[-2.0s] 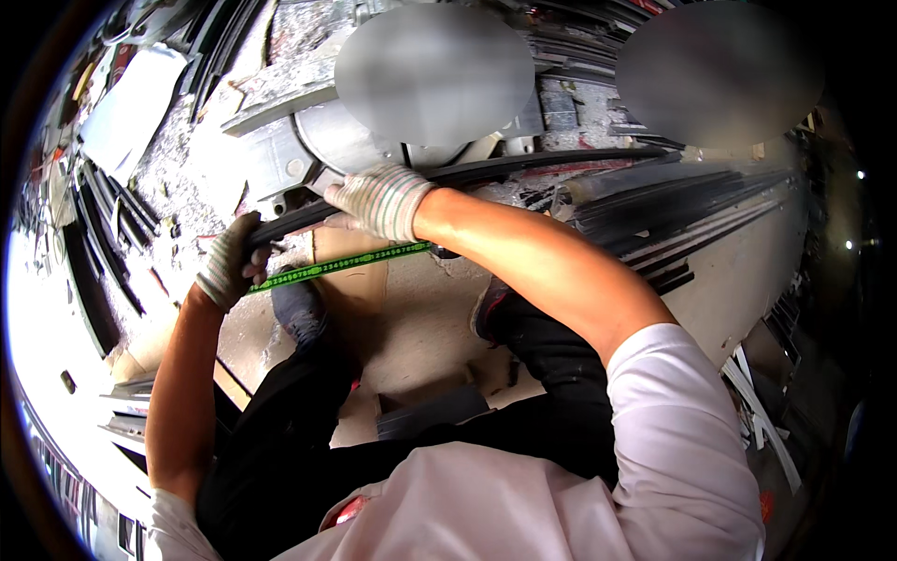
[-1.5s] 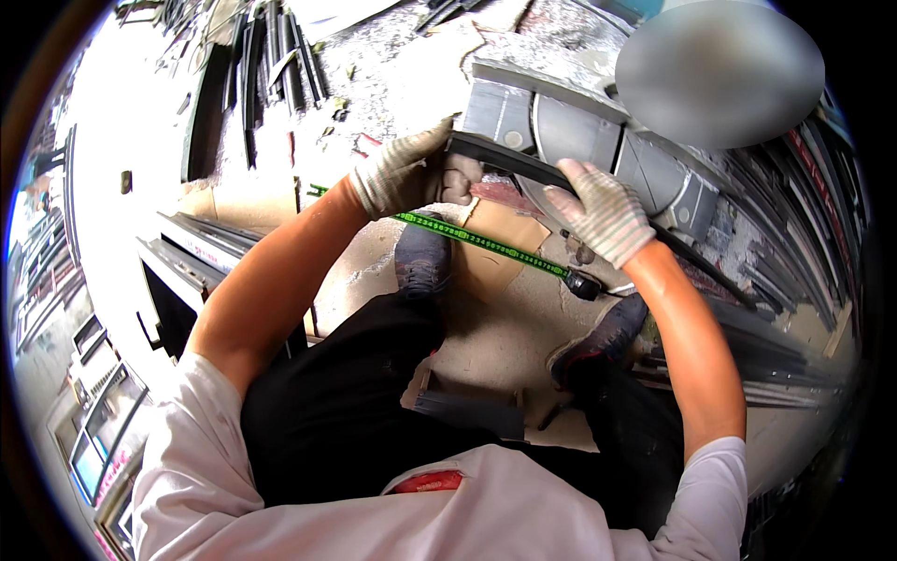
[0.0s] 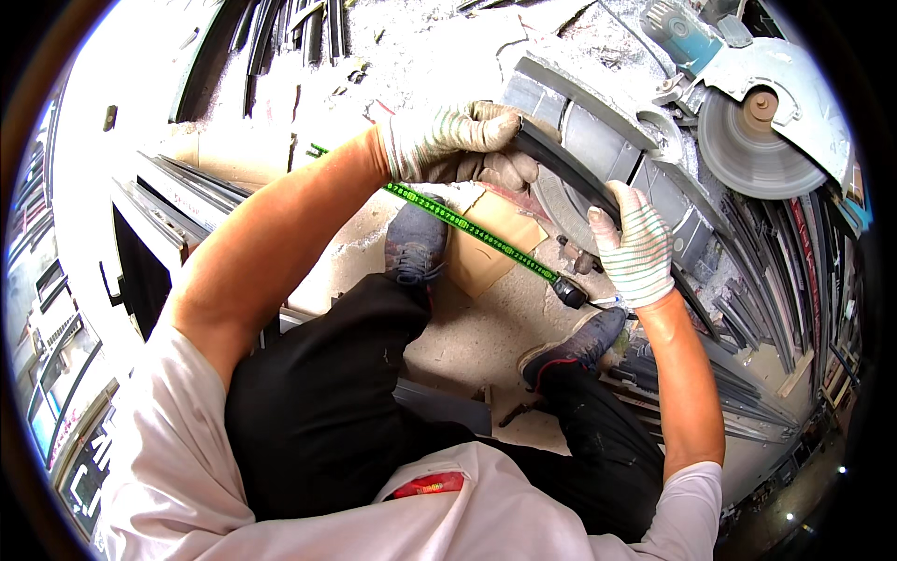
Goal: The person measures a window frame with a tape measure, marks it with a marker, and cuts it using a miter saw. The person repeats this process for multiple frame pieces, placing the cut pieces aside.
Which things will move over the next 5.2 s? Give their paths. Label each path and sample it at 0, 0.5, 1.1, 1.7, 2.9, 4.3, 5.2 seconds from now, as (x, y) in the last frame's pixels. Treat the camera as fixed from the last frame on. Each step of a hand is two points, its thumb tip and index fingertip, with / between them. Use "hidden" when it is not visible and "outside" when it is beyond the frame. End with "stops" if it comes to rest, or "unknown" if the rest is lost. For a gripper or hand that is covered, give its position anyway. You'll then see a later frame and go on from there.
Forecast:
short black frame strip: (572, 171) (581, 173) (580, 177) (521, 155) (544, 101) (549, 100) (532, 92)
long black frame strip: (681, 285) (685, 291) (682, 289) (668, 251) (698, 215) stops
left hand: (515, 121)/(549, 144) (520, 90)/(569, 150) (522, 125)/(562, 148) (496, 154)/(508, 139) (448, 67)/(443, 69) (507, 86)/(491, 73) (496, 85)/(491, 72)
right hand: (590, 212)/(611, 185) (601, 222)/(626, 191) (597, 220)/(620, 190) (526, 176)/(543, 159) (604, 137)/(582, 149) (600, 130)/(579, 144) (814, 252)/(803, 236)

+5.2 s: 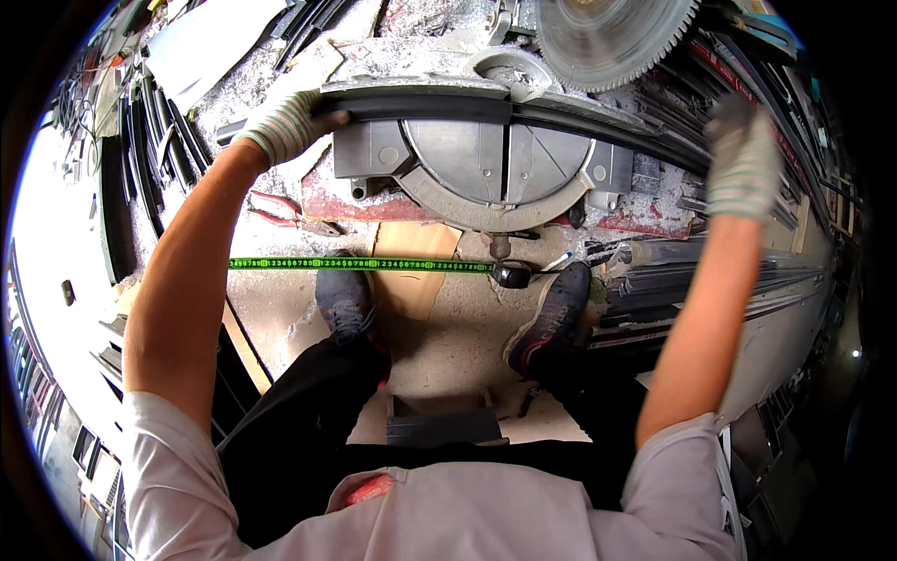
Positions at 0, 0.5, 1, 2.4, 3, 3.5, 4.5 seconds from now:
short black frame strip: (378, 105) (390, 106) (396, 104) (384, 106) stops
long black frame strip: (603, 128) (618, 134) (544, 118) hidden hidden hidden hidden
miter saw with blue handle: (614, 31) (638, 55) (671, 94) (589, 152) (580, 155) (585, 153) (600, 153)
left hand: (339, 120)/(334, 109) (348, 118)/(341, 108) (359, 116)/(349, 106) (349, 118)/(334, 107) stops

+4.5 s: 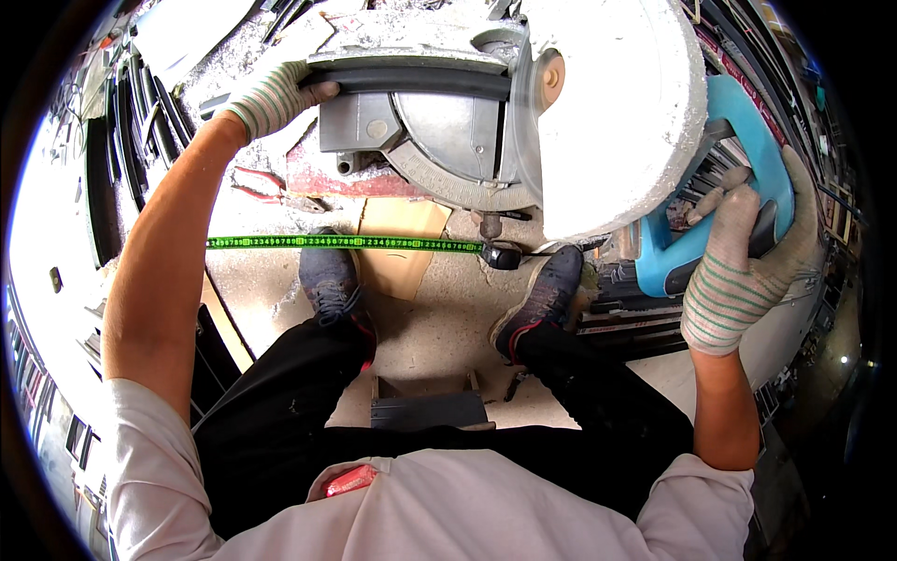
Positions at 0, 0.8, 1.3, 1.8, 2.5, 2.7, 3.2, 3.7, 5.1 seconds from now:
miter saw with blue handle: (614, 123) (613, 126) (611, 128) (608, 129) (604, 130) (600, 130) (596, 131) (590, 132) (580, 136)
right hand: (744, 182)/(774, 149) (737, 188)/(776, 155) (734, 190)/(772, 158) (733, 194)/(769, 163) (723, 200)/(765, 169) (718, 202)/(763, 172) (709, 207)/(758, 177) (693, 214)/(749, 189) (663, 228)/(730, 207)

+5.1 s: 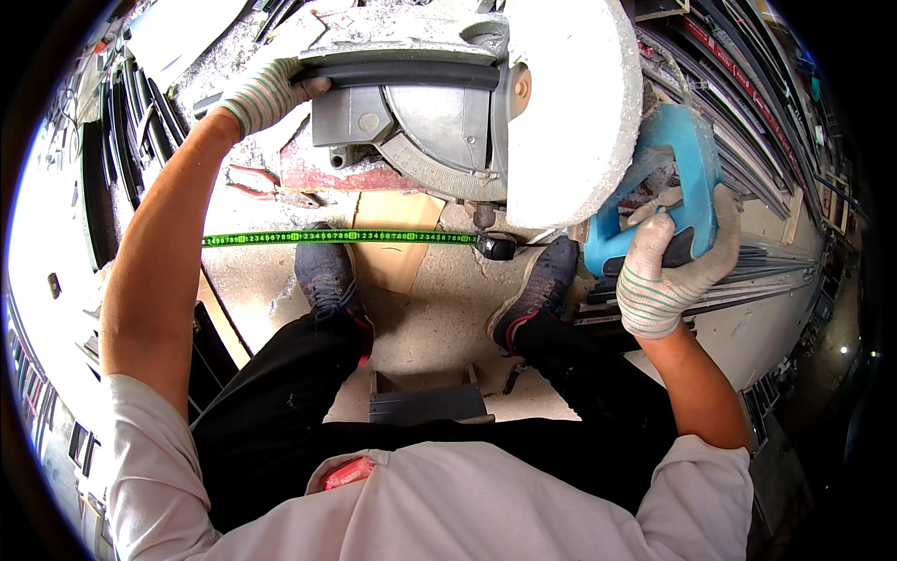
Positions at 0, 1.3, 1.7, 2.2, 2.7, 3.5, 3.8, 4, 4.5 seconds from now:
short black frame strip: (364, 73) (271, 125) (246, 235) (246, 389) (197, 396) (60, 329) (67, 329) stops
short black frame strip: hidden (274, 133) (252, 243) (257, 392) (211, 399) (63, 328) (71, 327) (65, 335) (67, 299)
miter saw with blue handle: (570, 123) (574, 8) outside outside stops
left hand: (327, 86)/(317, 78) (230, 150)/(205, 158) (208, 310)/(181, 274) (249, 424)/(211, 396) (196, 429)/(117, 406) (82, 371)/(131, 303) (82, 356)/(131, 302) (73, 355)/(115, 302) (64, 331)/(84, 293)

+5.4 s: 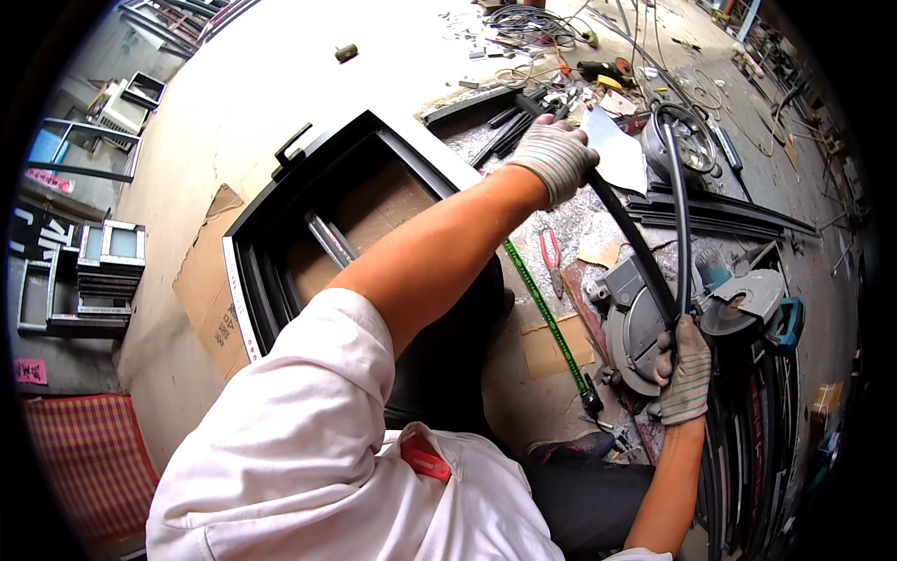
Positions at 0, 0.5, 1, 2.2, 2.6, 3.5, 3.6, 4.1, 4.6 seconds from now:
short black frame strip: (603, 191) (394, 120) (401, 165) (409, 165) (413, 163) (417, 164) (415, 165) stops
short black frame strip: (683, 224) (643, 234) (611, 239) (597, 252) (596, 253) (592, 257) (591, 257) (582, 274) (573, 291)
left hand: (576, 175)/(585, 164) (413, 127)/(397, 134) (399, 147)/(412, 163) (408, 146)/(421, 163) stops
right hand: (687, 317)/(673, 329) (654, 317)/(649, 331) (626, 315)/(626, 328) (615, 324)/(616, 335) (614, 325)/(614, 336) (610, 328)/(612, 341) (609, 329)/(611, 341) (600, 338)/(610, 342) (578, 344)/(586, 348)

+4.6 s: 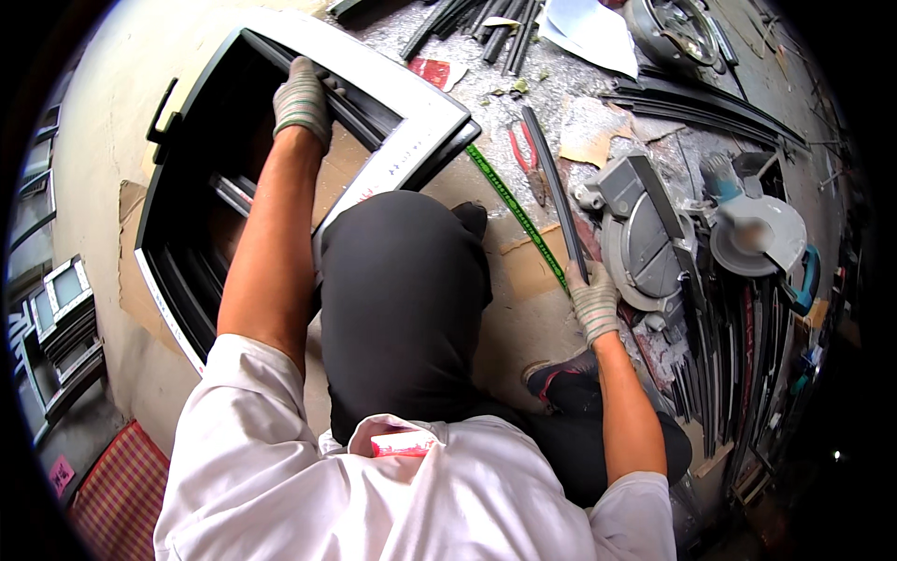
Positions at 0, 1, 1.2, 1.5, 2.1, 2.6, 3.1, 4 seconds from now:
short black frame strip: (322, 87) (320, 90) (310, 96) (295, 107) (228, 188) (182, 284) (180, 303) (187, 302)
short black frame strip: (558, 199) (500, 232) (496, 234) (501, 226) (527, 198) (532, 211) (548, 258) (556, 281)
left hand: (305, 55)/(326, 67) (302, 59)/(322, 73) (297, 63)/(318, 80) (286, 77)/(309, 99) (227, 160)/(244, 182) (187, 278)/(189, 300) (192, 302)/(183, 319) (189, 291)/(177, 303)
right hand: (570, 266)/(579, 266) (531, 301)/(549, 287) (527, 301)/(546, 287) (532, 297)/(550, 283) (543, 275)/(558, 269) (544, 272)/(558, 266) (542, 275)/(556, 270) (538, 279)/(553, 272)

